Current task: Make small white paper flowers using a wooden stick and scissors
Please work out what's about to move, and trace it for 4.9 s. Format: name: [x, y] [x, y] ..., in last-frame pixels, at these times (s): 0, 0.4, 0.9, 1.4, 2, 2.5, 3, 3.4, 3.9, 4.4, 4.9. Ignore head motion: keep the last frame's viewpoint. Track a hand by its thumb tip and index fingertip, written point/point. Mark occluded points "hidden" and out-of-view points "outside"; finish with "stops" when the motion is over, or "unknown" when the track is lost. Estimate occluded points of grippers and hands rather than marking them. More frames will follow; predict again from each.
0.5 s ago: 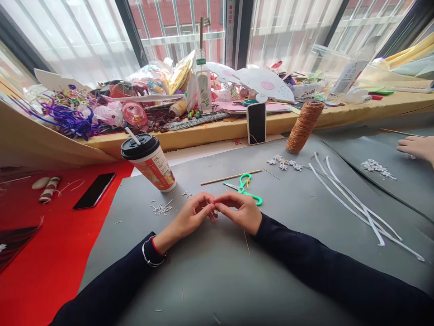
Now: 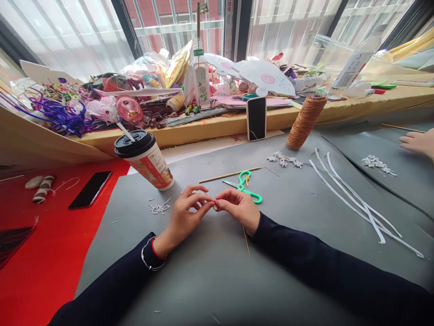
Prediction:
small folded white paper strip: [215, 204] [214, 199] [213, 196] [213, 195] [215, 194] [214, 197] [212, 207] [214, 195] stops
left hand: [211, 204]/[214, 202] [209, 201]/[211, 197] [212, 199]/[213, 195] [211, 201]/[212, 200] [212, 201]/[213, 202] [214, 203]/[214, 208] [213, 205]/[213, 211] [212, 205]/[211, 206] [213, 201]/[217, 206] [213, 206]/[218, 210] [212, 202]/[214, 204]
right hand: [217, 201]/[217, 199] [218, 199]/[218, 199] [216, 200]/[218, 198] [216, 199]/[217, 195] [215, 201]/[213, 199] [215, 202]/[213, 204] [217, 203]/[211, 206] [217, 204]/[215, 205] [220, 207]/[214, 206] [219, 216]/[213, 213] [219, 209]/[213, 208]

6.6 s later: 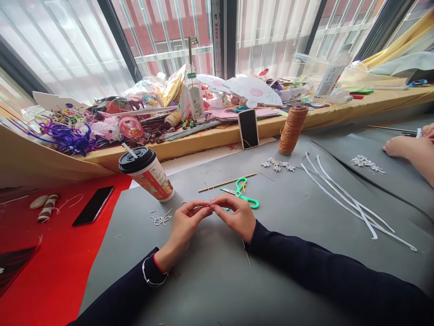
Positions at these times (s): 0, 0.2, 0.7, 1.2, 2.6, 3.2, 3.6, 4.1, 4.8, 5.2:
small folded white paper strip: [210, 203] [209, 204] [210, 202] [210, 202] [211, 212] [215, 202] [216, 205] [212, 207] stops
left hand: [211, 209]/[210, 205] [210, 210]/[209, 206] [209, 210]/[211, 208] [209, 210]/[210, 209] [213, 211]/[215, 216] [212, 213]/[214, 216] [214, 212]/[217, 219] [211, 211]/[214, 217] [207, 208]/[210, 213] [208, 208]/[211, 213]
right hand: [214, 208]/[212, 205] [213, 208]/[210, 205] [212, 209]/[213, 203] [214, 207]/[210, 204] [214, 211]/[212, 212] [214, 215]/[210, 216] [216, 219]/[209, 220] [213, 218]/[210, 217] [215, 214]/[212, 213] [214, 213]/[213, 211]

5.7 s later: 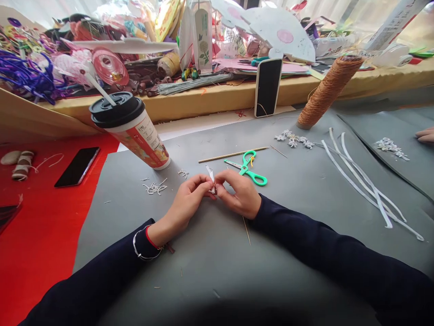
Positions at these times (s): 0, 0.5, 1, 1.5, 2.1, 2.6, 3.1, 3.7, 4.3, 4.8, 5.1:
small folded white paper strip: [212, 181] [213, 180] [215, 177] [215, 179] [215, 187] [211, 183] [215, 183] [205, 174] [194, 164] [191, 170] [189, 177]
green scissors: [246, 168] [246, 168] [246, 168] [246, 168] [246, 168] [246, 168] [246, 168] [242, 170] [248, 166] [254, 152] [233, 178]
left hand: [213, 182]/[215, 188] [208, 177]/[212, 183] [208, 177]/[211, 183] [207, 180]/[211, 184] [212, 186]/[212, 188] [211, 182]/[211, 190] [203, 174]/[207, 184] [207, 179]/[210, 182] [201, 172]/[205, 173] [200, 175]/[199, 171] [198, 180]/[196, 173]
right hand: [219, 186]/[217, 188] [222, 182]/[220, 185] [225, 183]/[224, 187] [224, 181]/[227, 185] [222, 180]/[224, 184] [216, 185]/[219, 190] [221, 179]/[223, 184] [239, 177]/[232, 162] [260, 174]/[255, 166] [259, 165]/[262, 149] [225, 190]/[240, 173]

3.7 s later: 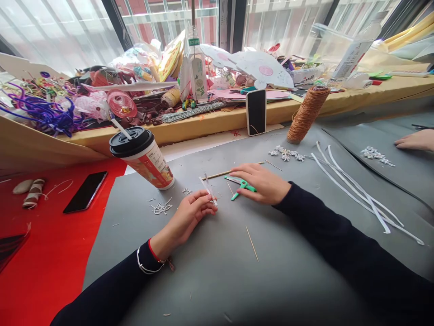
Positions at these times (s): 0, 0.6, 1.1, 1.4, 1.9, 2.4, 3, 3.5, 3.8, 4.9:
small folded white paper strip: [209, 192] [199, 183] [197, 189] [196, 195] [194, 200] [194, 200] [196, 196] [196, 193] [196, 195] [207, 199]
green scissors: [243, 186] [247, 181] [251, 167] [234, 193] [224, 199] [224, 198] [229, 193] [226, 192] [226, 197] [229, 192]
left hand: [212, 196]/[214, 198] [205, 190]/[209, 191] [205, 193]/[204, 189] [203, 198]/[201, 191] [205, 205]/[204, 196] [206, 203]/[204, 195] [204, 199]/[203, 195] [203, 198]/[202, 197] [204, 197]/[194, 193] [208, 196]/[208, 190]
right hand: [240, 192]/[232, 179] [260, 188]/[254, 180] [257, 180]/[258, 166] [228, 205]/[240, 188] [219, 209]/[232, 199] [218, 208]/[233, 201] [220, 200]/[231, 190] [233, 184]/[236, 183] [225, 194]/[230, 190] [219, 207]/[224, 193]

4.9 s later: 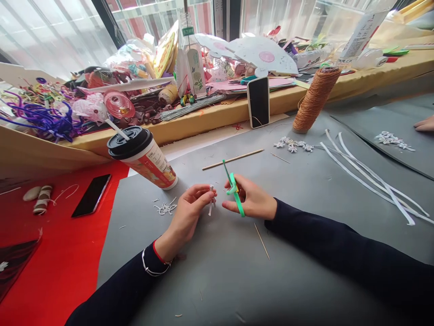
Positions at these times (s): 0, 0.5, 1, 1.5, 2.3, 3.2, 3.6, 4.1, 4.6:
small folded white paper strip: [212, 197] [205, 189] [207, 192] [209, 192] [211, 194] [218, 198] [212, 195] [216, 219] [220, 200]
green scissors: [235, 189] [227, 194] [226, 198] [225, 197] [240, 173] [245, 167] stops
left hand: [212, 194]/[212, 189] [207, 192]/[204, 187] [213, 197]/[207, 196] [212, 197]/[208, 193] [208, 190]/[210, 184] [216, 195]/[219, 190] [208, 190]/[210, 187] [224, 203]/[227, 201] [221, 185]/[220, 184]
right hand: [224, 205]/[229, 190] [222, 205]/[233, 195] [220, 211]/[232, 201] [220, 206]/[235, 203] [238, 190]/[245, 176] [225, 209]/[219, 188] [231, 194]/[223, 193] [232, 194]/[223, 196] [259, 142]/[257, 143]

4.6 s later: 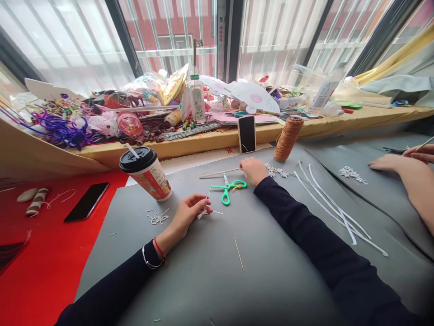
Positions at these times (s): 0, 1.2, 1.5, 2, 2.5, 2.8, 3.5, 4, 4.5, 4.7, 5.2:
small folded white paper strip: [206, 213] [223, 198] [223, 202] [220, 202] [224, 201] [219, 201] [209, 184] [214, 182] [214, 187] [216, 191] [220, 201]
long wooden stick: [222, 172] [251, 173] [261, 184] [266, 184] [258, 182] [258, 182] [253, 183] [250, 186] [248, 187] [251, 189] [264, 187]
left hand: [208, 200]/[208, 199] [219, 186]/[219, 189] [219, 189]/[218, 190] [219, 191]/[223, 193] [220, 200]/[222, 191] [214, 198]/[220, 195] [210, 187]/[208, 189] [212, 198]/[219, 195] [212, 199]/[218, 193] [213, 197]/[218, 193] [215, 192]/[218, 194]
right hand: [244, 166]/[242, 167] [229, 180]/[234, 183] [226, 187]/[234, 187] [226, 187]/[235, 186] [229, 185]/[236, 185] [228, 187]/[235, 187] [227, 189]/[234, 188] [226, 189]/[233, 191] stops

